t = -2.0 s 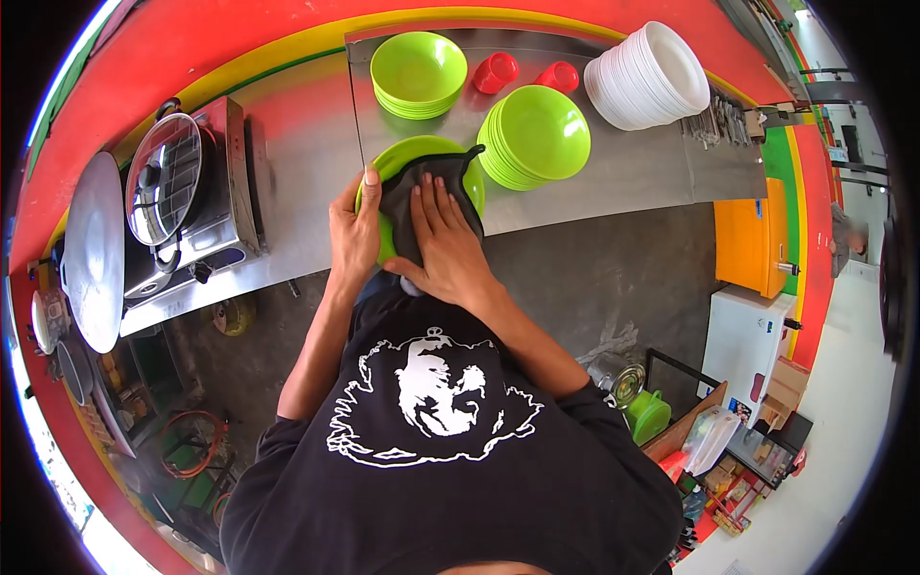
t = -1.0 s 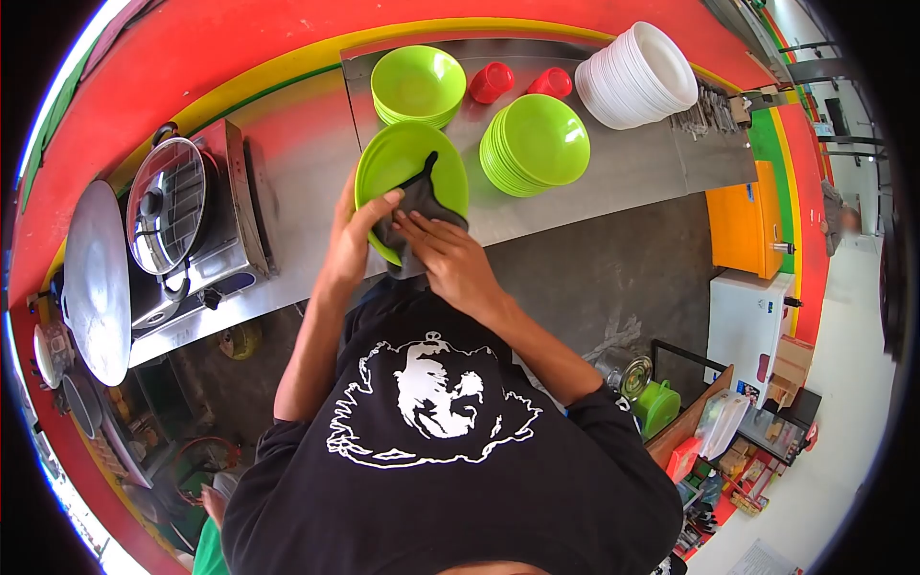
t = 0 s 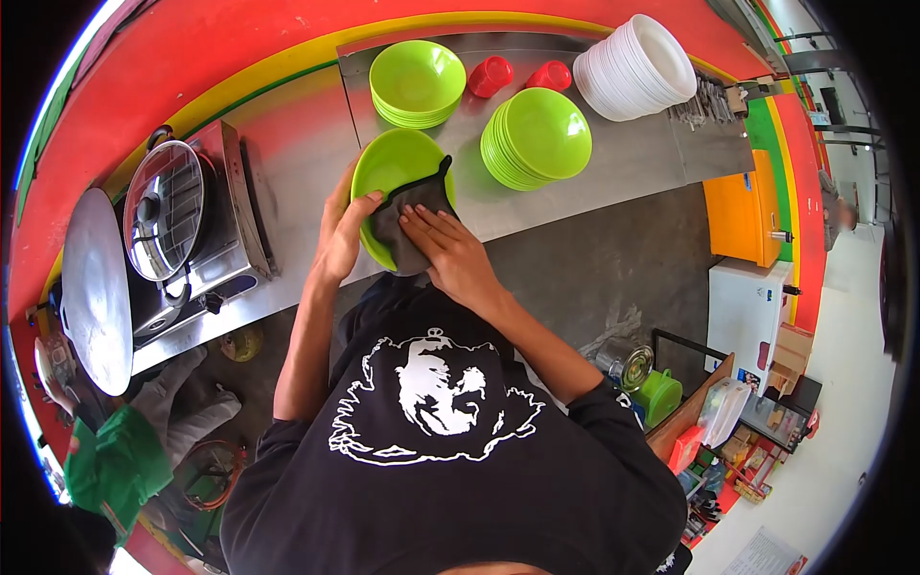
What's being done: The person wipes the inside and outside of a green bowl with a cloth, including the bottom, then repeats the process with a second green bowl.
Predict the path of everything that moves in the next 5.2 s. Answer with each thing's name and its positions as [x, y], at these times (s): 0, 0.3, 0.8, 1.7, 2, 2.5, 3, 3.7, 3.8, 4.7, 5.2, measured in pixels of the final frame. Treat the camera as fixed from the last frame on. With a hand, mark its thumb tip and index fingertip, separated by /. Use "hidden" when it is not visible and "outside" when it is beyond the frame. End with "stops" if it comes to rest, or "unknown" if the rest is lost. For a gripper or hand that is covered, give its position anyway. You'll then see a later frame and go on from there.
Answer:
green plastic bowl: [404, 198] [405, 197] [398, 185] [389, 202] [397, 183] [389, 190] [394, 184] [394, 180] [391, 189] [395, 197] [398, 201]
dark gray cloth: [411, 218] [389, 235] [394, 219] [380, 234] [389, 220] [393, 219] [402, 208] [385, 221] [376, 222] [423, 222] [436, 210]
left hand: [373, 193]/[379, 157] [370, 199]/[379, 158] [373, 197]/[365, 149] [345, 189]/[364, 166] [366, 191]/[365, 161] [357, 191]/[365, 156] [358, 182]/[358, 140] [374, 185]/[372, 141] [354, 186]/[367, 148] [340, 158]/[371, 188] [328, 158]/[361, 197]
right hand: [430, 258]/[407, 220] [388, 272]/[380, 229] [400, 257]/[383, 219] [399, 262]/[377, 236] [399, 249]/[381, 225] [405, 246]/[385, 226] [423, 240]/[396, 207] [402, 255]/[380, 220] [395, 255]/[371, 222] [441, 207]/[443, 186] [450, 222]/[449, 170]

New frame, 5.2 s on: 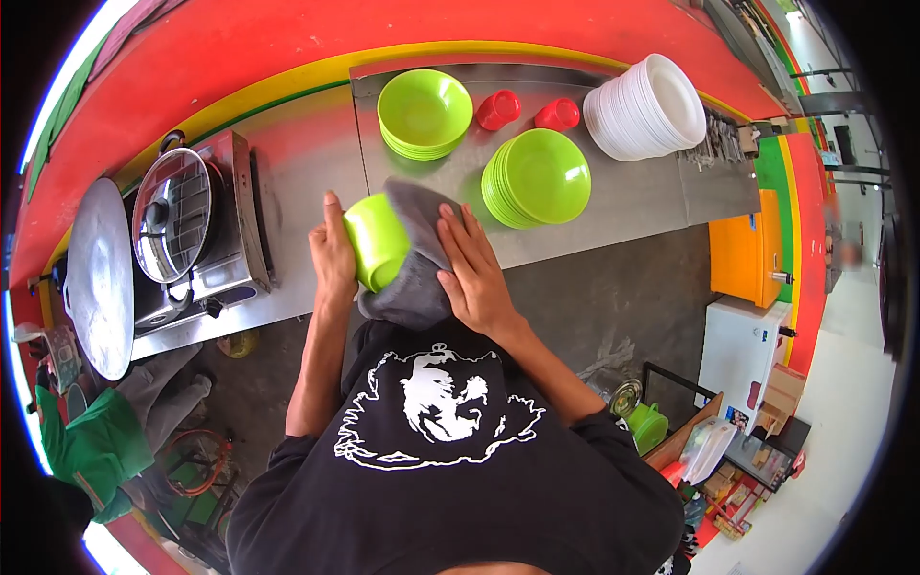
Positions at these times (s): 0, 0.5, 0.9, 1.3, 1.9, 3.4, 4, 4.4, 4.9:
green plastic bowl: [391, 241] [411, 249] [431, 279] [468, 255] [481, 319] [510, 276] [495, 286] [534, 292] [552, 251]
dark gray cloth: [423, 259] [454, 239] [477, 262] [533, 259] [526, 304] [555, 285] [544, 293] [541, 295] [611, 252]
left hand: [327, 195]/[357, 235] [347, 204]/[385, 231] [384, 240]/[413, 248] [412, 261]/[427, 252] [475, 257]/[481, 274] [496, 262]/[512, 259] [482, 261]/[499, 281] [548, 309]/[496, 311] [540, 217]/[542, 180]
right hand: [436, 270]/[438, 222] [452, 272]/[454, 218] [476, 289]/[460, 250] [528, 291]/[535, 244] [522, 310]/[507, 273] [520, 314]/[530, 281] [534, 287]/[531, 254] [587, 258]/[550, 251] [602, 260]/[599, 252]

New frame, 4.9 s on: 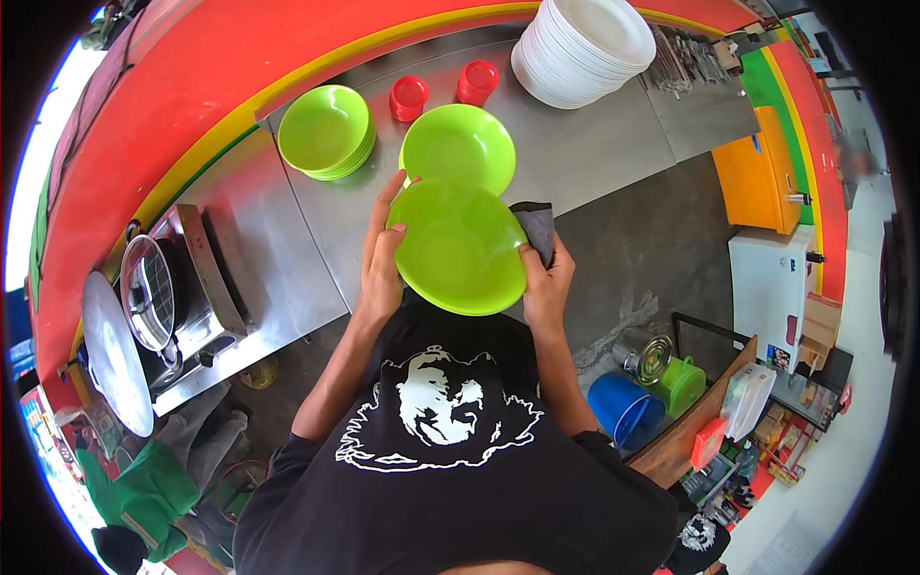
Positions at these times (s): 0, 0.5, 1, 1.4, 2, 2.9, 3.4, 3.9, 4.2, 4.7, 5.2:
green plastic bowl: [459, 247] [460, 171] [454, 158] [457, 160] [459, 153] stops
green plastic bowl: [323, 128] [323, 128] [323, 128] [323, 128] [323, 128] [320, 129] [318, 131] [285, 185] [287, 230] [343, 264] [371, 299]
dark gray cloth: [535, 230] [538, 172] [530, 161] [534, 176] [421, 222] [350, 187] [345, 184] [351, 180] [339, 188] [368, 305] [390, 316]
left hand: [398, 226]/[403, 177] [408, 151]/[412, 122] [409, 141]/[410, 114] [404, 153]/[398, 126] [331, 190]/[331, 167] [265, 141]/[274, 127] [264, 145]/[269, 129] [220, 205]/[241, 184] [225, 241]/[251, 222] [277, 285]/[303, 263] [306, 307]/[328, 279]
right hand: [524, 243]/[519, 233] [520, 162]/[522, 167] [512, 148]/[516, 157] [525, 160]/[525, 162] [429, 212]/[425, 210] [359, 113]/[360, 117] [358, 113]/[356, 116] [349, 164]/[358, 176] [368, 168]/[344, 159] [348, 393]/[330, 313] [383, 407]/[375, 315]

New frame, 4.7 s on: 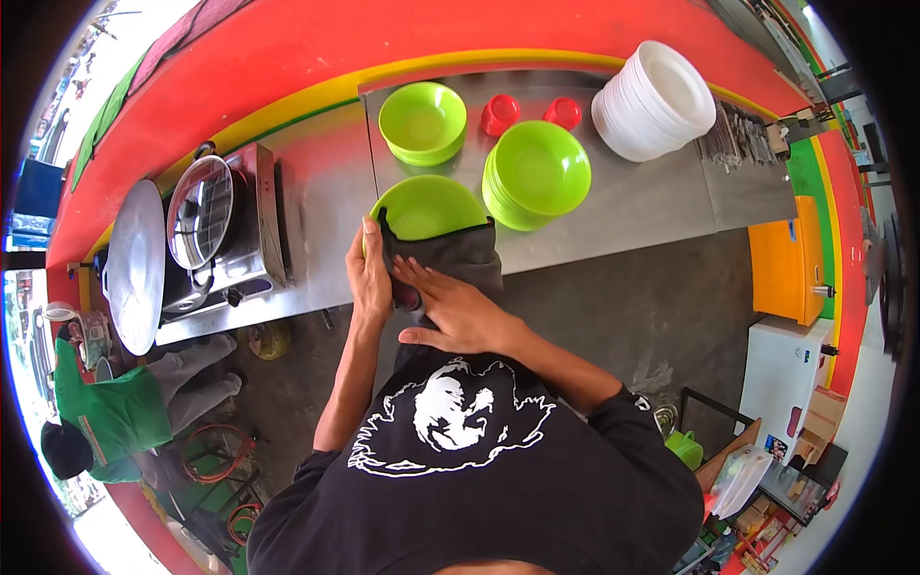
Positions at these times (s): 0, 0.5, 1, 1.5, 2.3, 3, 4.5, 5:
green plastic bowl: [427, 227] [443, 267] [450, 265] [454, 276] [457, 279] [457, 270] [392, 263] [353, 226]
dark gray cloth: [446, 264] [459, 284] [475, 277] [472, 278] [466, 297] [451, 293] [400, 278] [333, 262]
left hand: [367, 220]/[392, 213] [390, 247]/[411, 235] [400, 250]/[414, 241] [412, 259]/[419, 244] [418, 254]/[424, 242] [438, 288]/[434, 230] [351, 261]/[371, 230] [313, 226]/[333, 198]
right hand: [401, 343]/[404, 265] [425, 372]/[444, 282] [428, 339]/[458, 265] [433, 336]/[461, 263] [453, 356]/[454, 303] [452, 342]/[446, 325] [414, 325]/[396, 303] [300, 333]/[309, 276]

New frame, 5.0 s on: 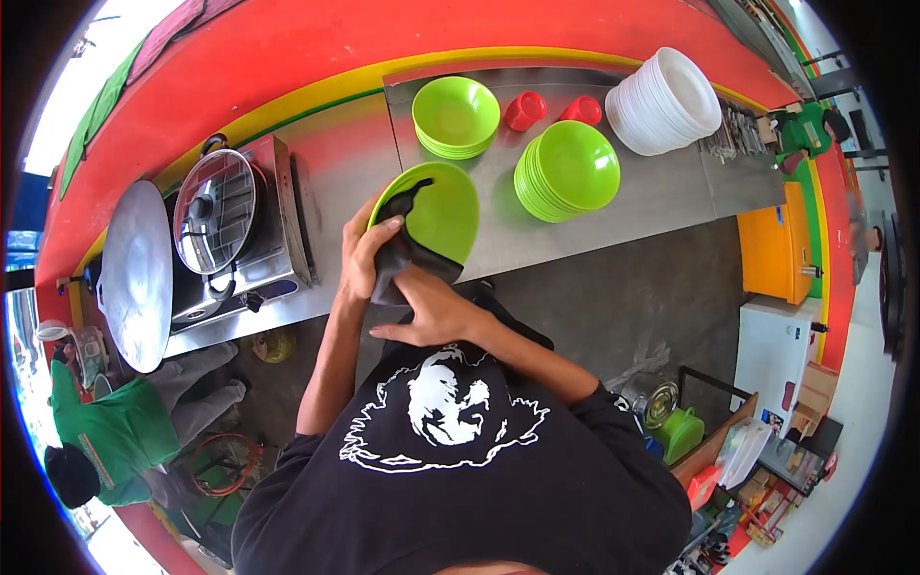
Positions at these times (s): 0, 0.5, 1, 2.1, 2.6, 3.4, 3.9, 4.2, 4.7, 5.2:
green plastic bowl: [424, 221] [391, 219] [370, 230] [374, 261] [372, 270] [411, 253] [466, 224] [469, 197] [511, 212] [517, 175]
dark gray cloth: [407, 259] [381, 245] [391, 248] [396, 267] [379, 288] [450, 280] [508, 197] [535, 178] [574, 189] [565, 187]
left hand: [392, 221]/[403, 192] [361, 211]/[378, 182] [329, 227]/[355, 194] [336, 260]/[362, 229] [327, 242]/[348, 243] [348, 192]/[394, 207] [442, 179]/[456, 210] [418, 162]/[446, 173] [465, 153]/[491, 176] [466, 189]/[485, 173]
right hand: [376, 335]/[377, 274] [359, 331]/[367, 264] [366, 330]/[374, 253] [401, 315]/[383, 285] [375, 318]/[367, 300] [449, 292]/[449, 276] [493, 213]/[487, 172] [530, 224]/[532, 166] [560, 208]/[545, 165] [539, 233]/[546, 195]

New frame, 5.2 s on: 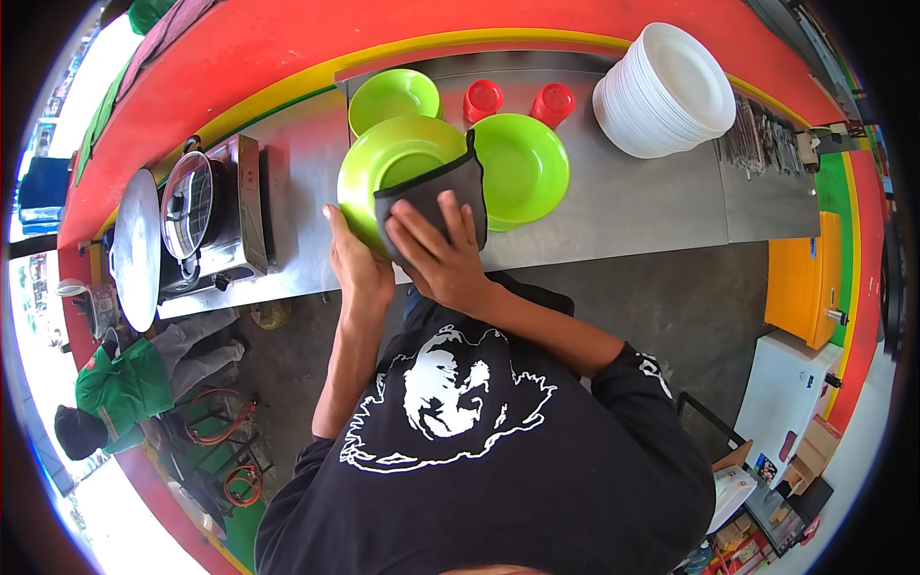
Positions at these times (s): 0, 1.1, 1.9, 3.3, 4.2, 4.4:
green plastic bowl: [404, 185] [462, 207] [510, 171] [506, 164] stops
green plastic bowl: [394, 102] [394, 102] [394, 102] [394, 102] [379, 108] [352, 134]
dark gray cloth: [434, 204] [517, 244] [563, 213] [389, 184] [381, 167] [400, 169]
left hand: [324, 209]/[360, 187] [404, 219]/[404, 220] [471, 197]/[449, 142] [343, 138]/[335, 122] [336, 117]/[327, 98] [297, 138]/[309, 122]
right hand: [399, 258]/[394, 217] [529, 197]/[511, 189] [553, 197]/[559, 208] [416, 144]/[413, 144] [405, 122]/[423, 111] [379, 161]/[391, 152]

